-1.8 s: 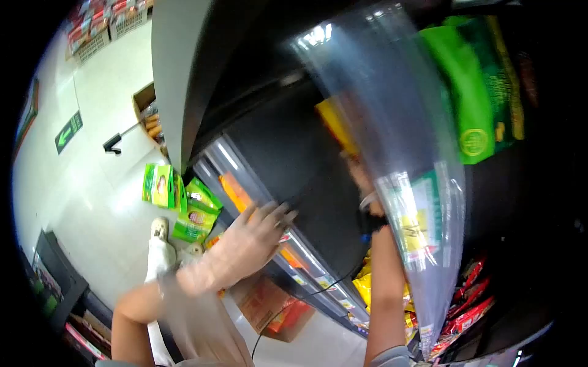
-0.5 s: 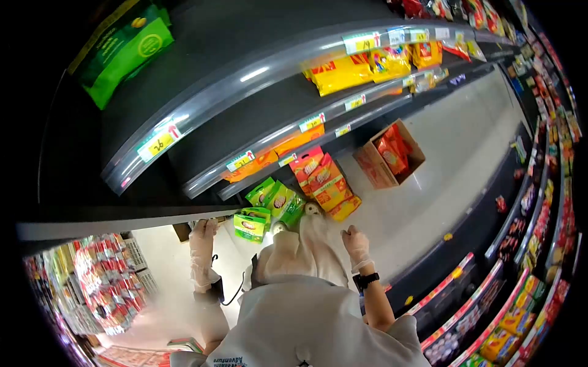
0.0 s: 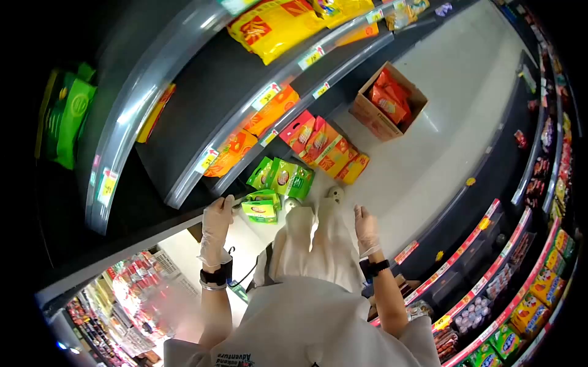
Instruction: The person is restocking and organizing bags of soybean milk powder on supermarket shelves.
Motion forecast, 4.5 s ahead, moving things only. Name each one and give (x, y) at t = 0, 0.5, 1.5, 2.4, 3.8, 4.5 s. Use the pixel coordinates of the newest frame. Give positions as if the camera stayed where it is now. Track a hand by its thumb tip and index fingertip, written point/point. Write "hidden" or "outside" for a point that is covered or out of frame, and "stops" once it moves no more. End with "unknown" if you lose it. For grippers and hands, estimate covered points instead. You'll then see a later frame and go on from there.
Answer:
red and orange soybean milk powder bag: (300, 133) (300, 133) (301, 140) (315, 146) (285, 163) (256, 134)
left hand: (231, 196)/(230, 206) (295, 159)/(288, 165) (289, 135)/(283, 129) (309, 155)/(304, 158) (261, 176)/(252, 171) (271, 195)/(261, 174)
right hand: (355, 204)/(357, 211) (366, 179)/(367, 188) (351, 183)/(355, 190) (342, 180)/(347, 188) (335, 181)/(326, 176) (324, 162)/(316, 157)

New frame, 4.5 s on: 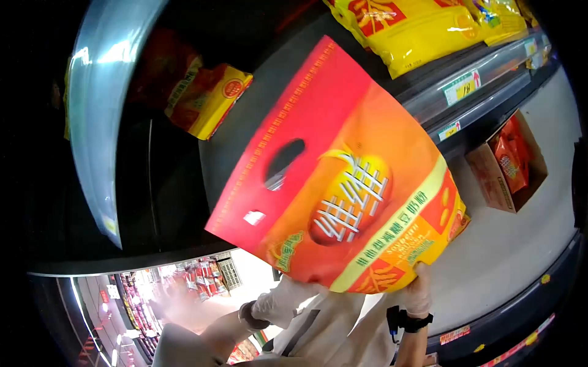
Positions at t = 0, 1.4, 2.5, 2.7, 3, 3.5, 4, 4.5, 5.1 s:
red and orange soybean milk powder bag: (340, 183) (189, 192) (201, 122) (199, 120) (199, 102) (181, 92) (189, 97) (186, 102) (178, 124)
left hand: (321, 294)/(323, 252) (149, 170)/(159, 163) (203, 162)/(206, 170) (197, 162)/(202, 161) (194, 140)/(191, 139) (197, 128)/(198, 128) (203, 130)/(203, 129) (202, 144)/(204, 142) (222, 175)/(206, 178)
right hand: (419, 261)/(413, 243) (254, 178)/(255, 170) (222, 107)/(240, 97) (221, 114)/(232, 103) (216, 111)/(220, 89) (210, 111)/(220, 87) (230, 119)/(228, 101) (241, 108)/(240, 93) (219, 141)/(204, 149)

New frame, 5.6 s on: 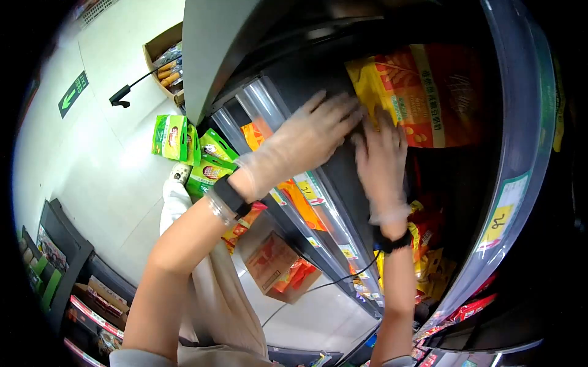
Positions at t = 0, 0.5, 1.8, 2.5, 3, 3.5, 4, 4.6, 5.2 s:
red and orange soybean milk powder bag: (243, 225) (243, 225) (243, 225) (243, 225) (243, 225) (235, 226) (234, 222) (254, 238) (243, 268)
left hand: (339, 136)/(351, 102) (257, 225)/(240, 227) (212, 245)/(205, 242) (214, 236)/(208, 233) (219, 210)/(220, 203) (227, 208)/(225, 202) (224, 204)/(227, 200) (239, 236)/(236, 234) (223, 273)/(225, 273)
right hand: (360, 138)/(367, 110) (310, 252)/(313, 266) (243, 288)/(235, 294) (229, 262)/(224, 267) (216, 254)/(212, 257) (207, 267)/(202, 271) (209, 259)/(204, 263) (205, 268)/(201, 271) (254, 282)/(264, 281)

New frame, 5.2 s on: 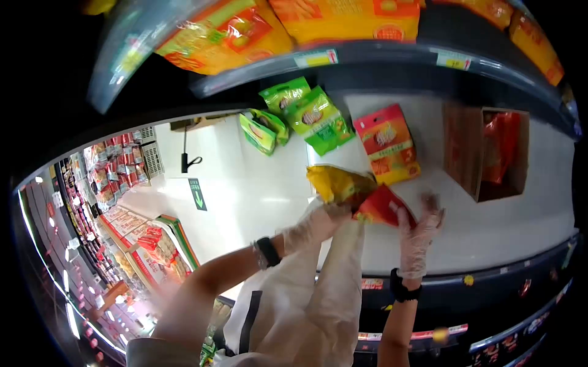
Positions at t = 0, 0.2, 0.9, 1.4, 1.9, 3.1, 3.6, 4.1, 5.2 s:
red and orange soybean milk powder bag: (358, 195) (331, 240) outside outside (49, 285) hidden hidden hidden hidden
left hand: (344, 219)/(347, 217) (323, 257)/(332, 247) (242, 339)/(240, 330) (153, 341)/(86, 284) (95, 299)/(80, 269) (123, 216)/(139, 216) (125, 227)/(132, 219) (139, 226)/(143, 218) (77, 259)/(53, 229)
right hand: (404, 207)/(421, 192) (368, 253)/(382, 234) outside outside unknown

